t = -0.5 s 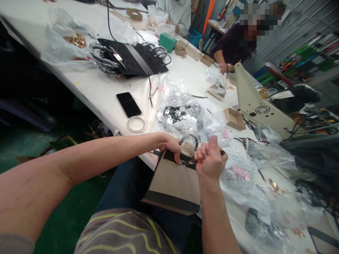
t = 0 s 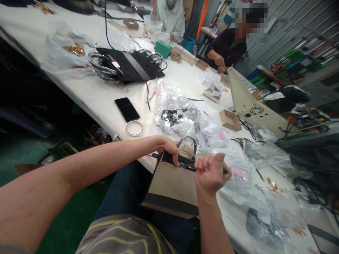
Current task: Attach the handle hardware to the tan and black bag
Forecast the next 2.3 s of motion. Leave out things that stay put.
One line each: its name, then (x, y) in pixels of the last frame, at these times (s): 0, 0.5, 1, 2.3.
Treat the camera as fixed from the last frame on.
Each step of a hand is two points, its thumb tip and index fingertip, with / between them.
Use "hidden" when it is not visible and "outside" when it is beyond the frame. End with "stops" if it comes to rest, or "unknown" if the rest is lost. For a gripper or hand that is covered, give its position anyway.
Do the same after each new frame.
small metal hand tool: (194, 164) (191, 166) (189, 158) (187, 159)
right hand: (219, 151)/(208, 170) (220, 152)/(209, 171) (204, 129)/(203, 145) (200, 127)/(199, 148)

